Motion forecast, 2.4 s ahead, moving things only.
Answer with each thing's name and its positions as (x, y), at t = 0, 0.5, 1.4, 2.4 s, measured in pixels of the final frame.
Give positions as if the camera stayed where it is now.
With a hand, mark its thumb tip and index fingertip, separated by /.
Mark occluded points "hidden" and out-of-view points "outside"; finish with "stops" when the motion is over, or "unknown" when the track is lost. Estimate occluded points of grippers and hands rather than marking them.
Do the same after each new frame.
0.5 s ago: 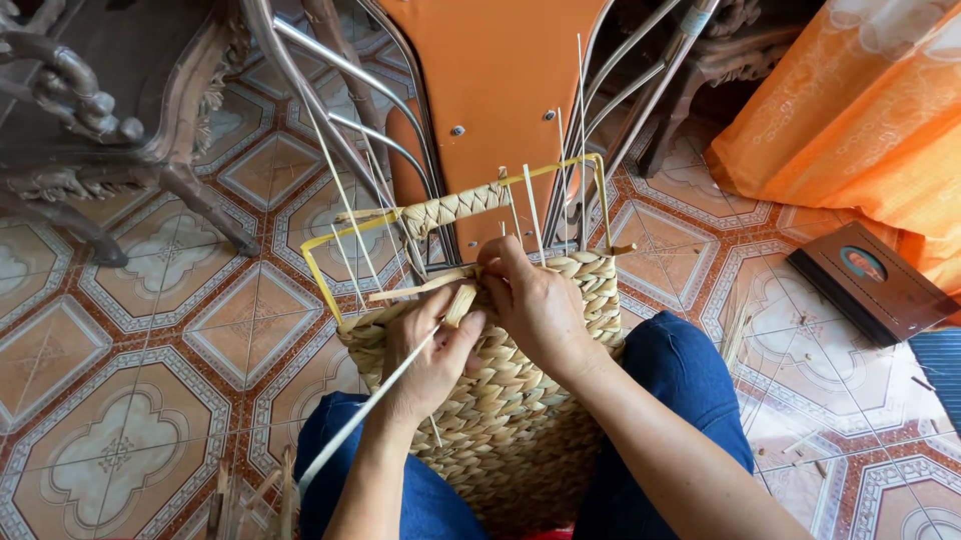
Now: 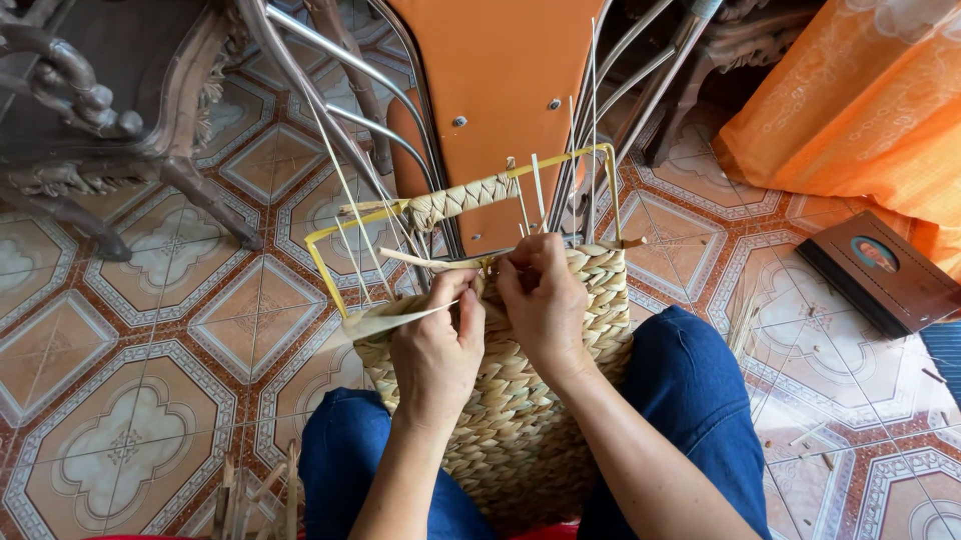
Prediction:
woven straw basket with yellow frame: (493, 368) (493, 369) (490, 366) (512, 365)
dried straw weaving strand: (425, 262) (456, 251) (509, 270) (643, 269)
left hand: (471, 291)/(470, 279) (482, 298)/(463, 262) (462, 296)/(461, 293) (468, 305)/(465, 288)
right hand: (504, 265)/(522, 257) (512, 264)/(529, 264) (521, 275)/(522, 262) (709, 235)/(695, 241)

